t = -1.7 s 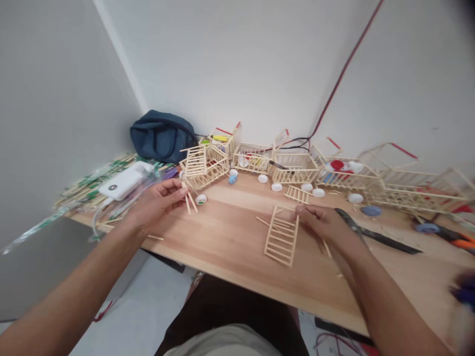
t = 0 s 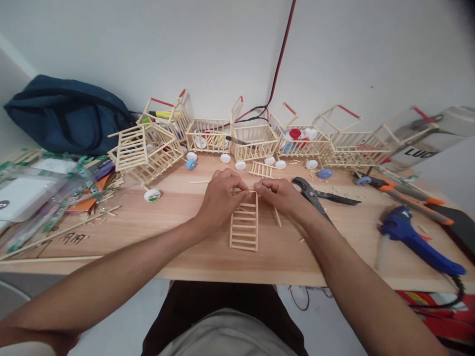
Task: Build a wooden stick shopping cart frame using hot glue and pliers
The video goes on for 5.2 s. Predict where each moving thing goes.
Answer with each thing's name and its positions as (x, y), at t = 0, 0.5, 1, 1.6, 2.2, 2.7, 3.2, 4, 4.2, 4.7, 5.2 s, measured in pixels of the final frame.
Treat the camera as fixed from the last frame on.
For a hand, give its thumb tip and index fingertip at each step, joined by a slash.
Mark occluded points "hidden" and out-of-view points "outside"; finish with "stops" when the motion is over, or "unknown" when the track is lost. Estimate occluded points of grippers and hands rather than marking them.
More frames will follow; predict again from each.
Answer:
short wooden stick: (249, 191) (248, 187) (244, 187) (245, 187) (248, 185) (248, 185) (248, 186) (249, 187) (250, 186) (249, 180) (249, 177)
left hand: (247, 192)/(247, 195) (238, 186)/(241, 172) (232, 189)/(232, 190) (231, 191)/(233, 192) (230, 190)/(235, 193) (232, 190)/(235, 193) (232, 191)/(235, 194) (234, 191)/(236, 195) (234, 190)/(236, 194) (235, 186)/(234, 189) (242, 183)/(236, 187)
right hand: (254, 185)/(268, 199) (255, 185)/(257, 198) (255, 185)/(260, 198) (255, 186)/(258, 198) (257, 181)/(260, 199) (259, 179)/(259, 197) (258, 180)/(261, 199) (257, 181)/(256, 198) (260, 177)/(256, 195) (267, 174)/(262, 193) (269, 180)/(266, 191)

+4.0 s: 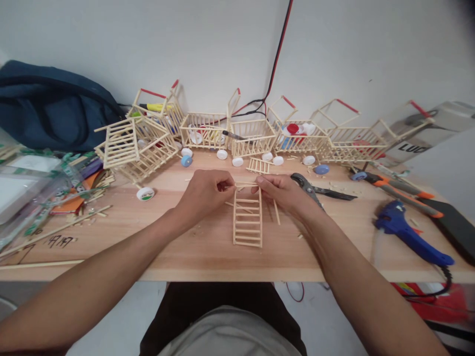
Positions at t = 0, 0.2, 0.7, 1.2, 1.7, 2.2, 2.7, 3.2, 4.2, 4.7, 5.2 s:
short wooden stick: (246, 184) (248, 183) (247, 177) (247, 174) (247, 183) (246, 186) stops
left hand: (231, 188)/(234, 192) (231, 187)/(234, 192) (232, 183)/(232, 187) (240, 180)/(234, 185) (236, 186)/(236, 189) (229, 183)/(232, 183) (230, 189)/(236, 190) (232, 190)/(238, 191) (231, 189)/(237, 192) (227, 185)/(235, 185) (228, 187)/(237, 189)
right hand: (255, 178)/(254, 195) (258, 173)/(254, 192) (265, 171)/(260, 190) (267, 176)/(264, 188) (260, 182)/(255, 182) (266, 190)/(263, 192) (257, 193)/(257, 195) stops

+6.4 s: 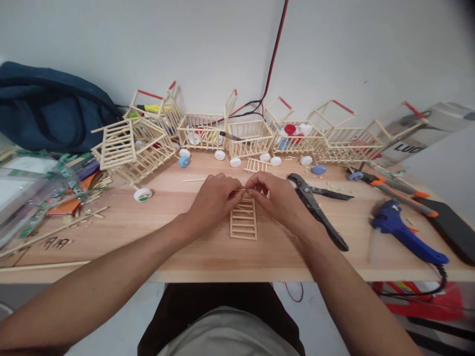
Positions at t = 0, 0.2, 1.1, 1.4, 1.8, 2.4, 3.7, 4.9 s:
black cutting pliers: (312, 203) (312, 203) (312, 203) (312, 203) (310, 201) (323, 193) (298, 200) (302, 205)
short wooden stick: (245, 188) (244, 189) (248, 182) (250, 182) (245, 179) (247, 174) (287, 173) (289, 183)
left hand: (243, 191)/(236, 199) (241, 191)/(236, 199) (237, 188)/(239, 196) (238, 187)/(239, 196) (234, 185)/(237, 193) (236, 180)/(235, 190) (278, 180)/(267, 199) (271, 191)/(266, 213)
right hand: (251, 190)/(248, 191) (251, 189)/(248, 190) (403, 238)/(400, 230) (384, 219)/(381, 205) (315, 216)/(316, 192) (331, 208)/(327, 200) (294, 225)/(293, 212) (300, 226)/(305, 237)

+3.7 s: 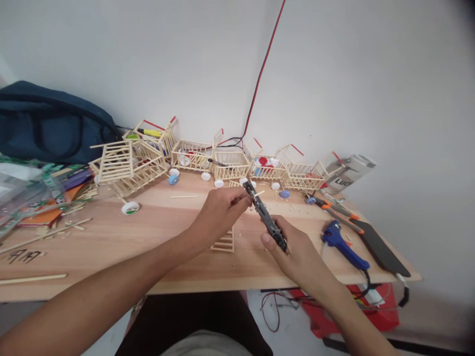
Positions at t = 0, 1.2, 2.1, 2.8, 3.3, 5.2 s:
black cutting pliers: (265, 216) (268, 220) (265, 221) (264, 221) (267, 229) (285, 223)
short wooden stick: (256, 195) (258, 202) (255, 204) (253, 204) (254, 214) (193, 187)
short wooden stick: (183, 197) (183, 197) (183, 197) (183, 197) (183, 197) (194, 183)
left hand: (250, 200)/(242, 213) (245, 208)/(241, 225) (246, 209)/(246, 219) (247, 209)/(243, 223) (249, 217)/(246, 230) (200, 190)/(196, 188)
right hand: (262, 234)/(262, 226) (266, 236)/(271, 247) (262, 237)/(265, 245) (261, 234)/(262, 237) (264, 242)/(267, 255) (294, 223)/(270, 237)

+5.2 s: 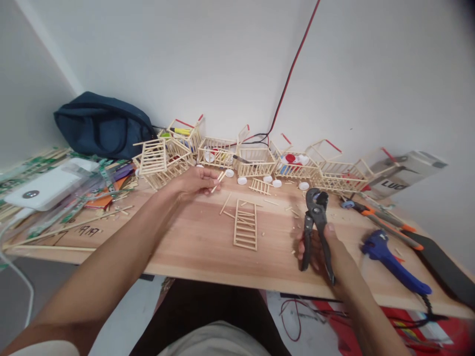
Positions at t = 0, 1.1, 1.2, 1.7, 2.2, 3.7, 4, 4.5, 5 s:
black cutting pliers: (316, 225) (324, 204) (322, 195) (318, 192) (324, 194) (324, 194) (320, 194) (321, 236) (301, 232)
short wooden stick: (218, 182) (259, 201) (273, 207) (281, 214) (286, 213) (281, 218) (282, 212) (283, 201) (281, 210)
short wooden stick: (220, 178) (264, 199) (280, 205) (285, 212) (290, 214) (285, 219) (285, 212) (289, 198) (285, 208)
left hand: (225, 185)/(221, 183) (266, 207)/(258, 203) (281, 215)/(274, 211) (289, 223)/(287, 221) (285, 232)/(284, 230) (294, 218)/(287, 228) (289, 224)/(280, 231) (277, 210)/(269, 225) (276, 214)/(268, 228)
right hand: (328, 226)/(296, 238) (304, 212)/(291, 214) (294, 207)/(285, 207) (286, 202)/(284, 210) (293, 201)/(296, 209) (288, 206)/(286, 216) (286, 205)/(283, 218) (327, 246)/(313, 267) (305, 243)/(290, 252)

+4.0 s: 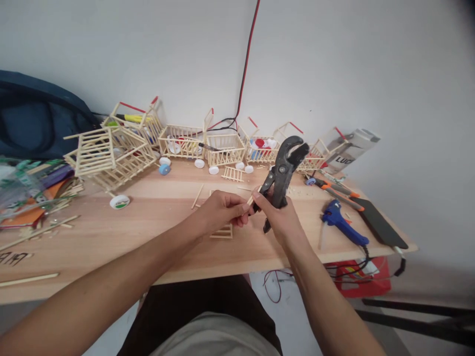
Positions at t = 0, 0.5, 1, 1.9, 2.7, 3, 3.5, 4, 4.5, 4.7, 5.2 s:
black cutting pliers: (282, 176) (286, 216) (269, 215) (266, 213) (269, 215) (288, 198) (276, 199) stops
short wooden stick: (251, 199) (251, 187) (250, 197) (251, 200) (252, 202) (231, 184) (200, 184) (222, 191) (219, 192) stops
short wooden stick: (252, 199) (255, 184) (253, 195) (254, 199) (255, 201) (234, 182) hidden hidden hidden hidden hidden
left hand: (258, 209)/(251, 218) (246, 198)/(239, 213) (245, 202)/(239, 216) (234, 210)/(242, 212) (245, 206)/(243, 214) (228, 189)/(229, 197) (193, 185)/(191, 190) (214, 188)/(216, 193) (208, 188)/(217, 191) (202, 189)/(209, 191) (207, 192)/(210, 193)
right hand: (254, 192)/(253, 204) (292, 225)/(282, 245) (273, 225)/(262, 235) (264, 228)/(274, 242) (267, 226)/(274, 239) (281, 206)/(296, 216) (269, 208)/(291, 193) (239, 184)/(233, 180) (228, 193)/(227, 195) stops

